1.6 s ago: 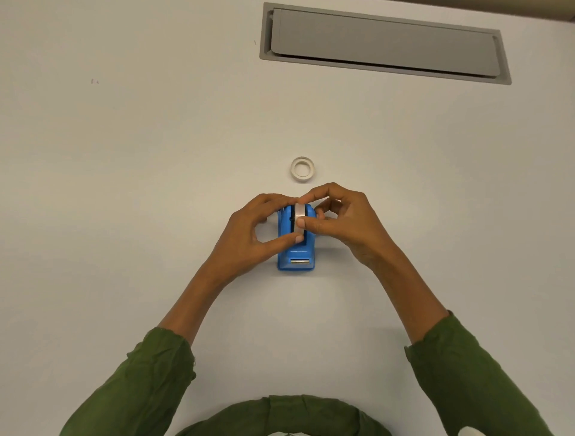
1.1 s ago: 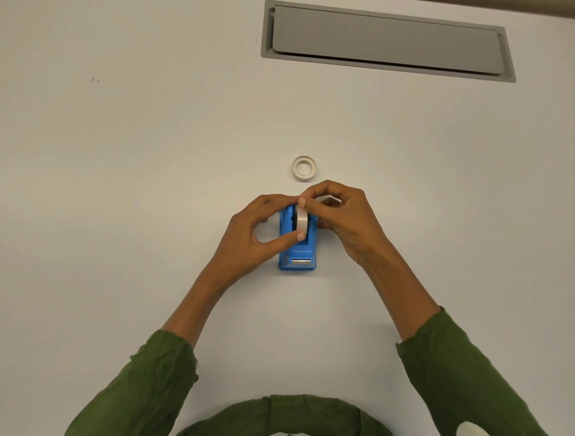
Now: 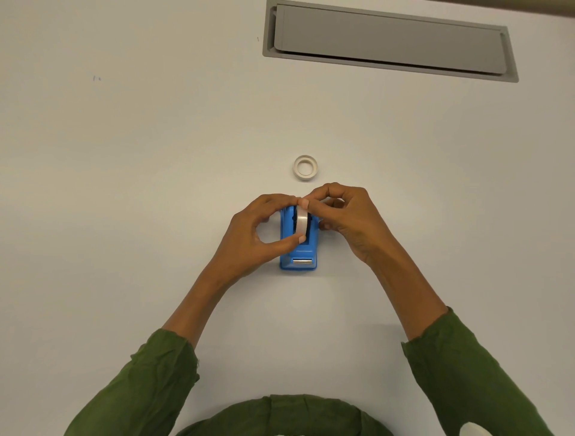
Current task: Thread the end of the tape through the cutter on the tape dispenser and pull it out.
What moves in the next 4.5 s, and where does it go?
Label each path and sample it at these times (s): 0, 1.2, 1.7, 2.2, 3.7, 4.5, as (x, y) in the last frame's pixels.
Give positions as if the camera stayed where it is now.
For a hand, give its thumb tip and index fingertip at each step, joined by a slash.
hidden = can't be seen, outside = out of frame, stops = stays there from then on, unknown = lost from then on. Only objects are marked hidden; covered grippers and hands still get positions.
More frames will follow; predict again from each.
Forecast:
right hand: (300, 203)/(303, 203) (298, 226)/(305, 206) (295, 208)/(304, 207) (300, 214)/(303, 203) (300, 205)/(301, 202) (298, 222)/(301, 203)

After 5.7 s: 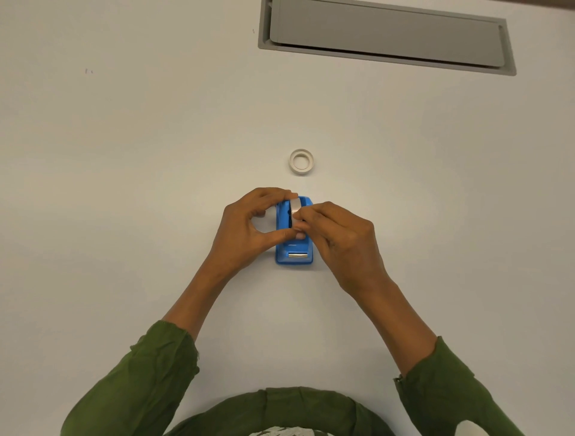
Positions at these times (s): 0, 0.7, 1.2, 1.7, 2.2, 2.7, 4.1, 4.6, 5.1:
clear tape roll on black spool: (296, 211) (297, 213) (298, 210) (300, 194) (306, 201) (300, 202) (299, 211) stops
left hand: (301, 230)/(293, 193) (302, 229)/(292, 194) (298, 221)/(295, 188) (303, 210)/(286, 175) (293, 220)/(289, 207) (295, 221)/(291, 212) (303, 232)/(291, 186) (303, 230)/(290, 190) (306, 229)/(295, 190)
right hand: (303, 225)/(303, 213) (299, 228)/(314, 218) (290, 219)/(311, 198) (295, 212)/(310, 189) (309, 199)/(316, 172) (296, 219)/(305, 182) (298, 225)/(302, 192) (296, 220)/(301, 194) (297, 213)/(298, 198)

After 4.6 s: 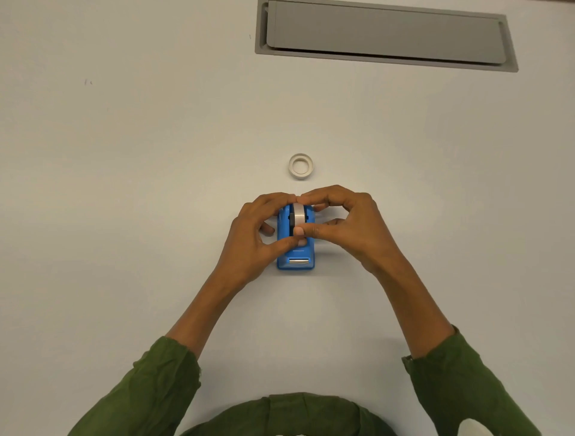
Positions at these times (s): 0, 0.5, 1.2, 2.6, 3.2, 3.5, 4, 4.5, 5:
right hand: (296, 227)/(301, 200) (297, 220)/(298, 204) (304, 234)/(308, 215) (308, 213)/(307, 211) (304, 225)/(310, 216) (308, 205)/(307, 202) (302, 225)/(306, 215) (302, 233)/(309, 219) (304, 217)/(305, 216)

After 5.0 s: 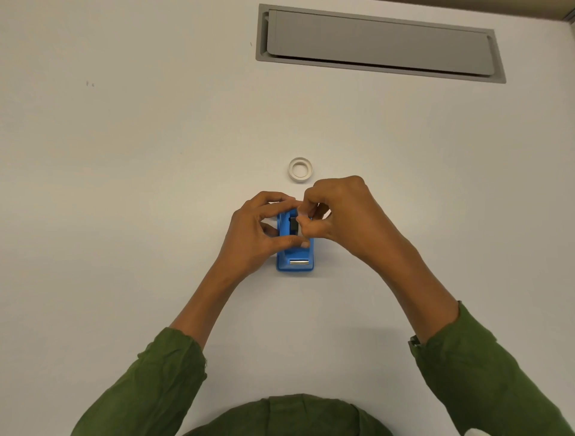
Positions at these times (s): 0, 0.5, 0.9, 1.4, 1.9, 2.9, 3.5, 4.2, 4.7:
left hand: (307, 238)/(297, 202) (306, 236)/(298, 202) (305, 236)/(299, 201) (308, 237)/(295, 200) (306, 235)/(300, 199) (306, 272)/(300, 204) (310, 263)/(300, 193) (309, 262)/(289, 189) (307, 262)/(288, 188)
right hand: (304, 218)/(305, 217) (305, 221)/(306, 205) (301, 220)/(300, 210) (302, 213)/(301, 208) (305, 228)/(303, 222) (305, 246)/(307, 242) (306, 246)/(310, 242) (304, 254)/(311, 250) (300, 255)/(310, 250)

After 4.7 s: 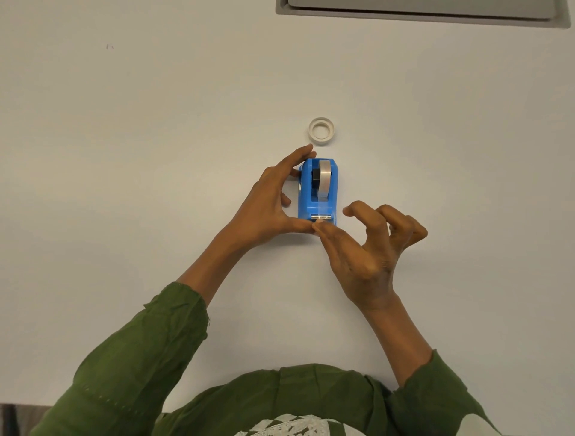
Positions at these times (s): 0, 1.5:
right hand: (319, 217)/(329, 212) (345, 237)/(351, 227)

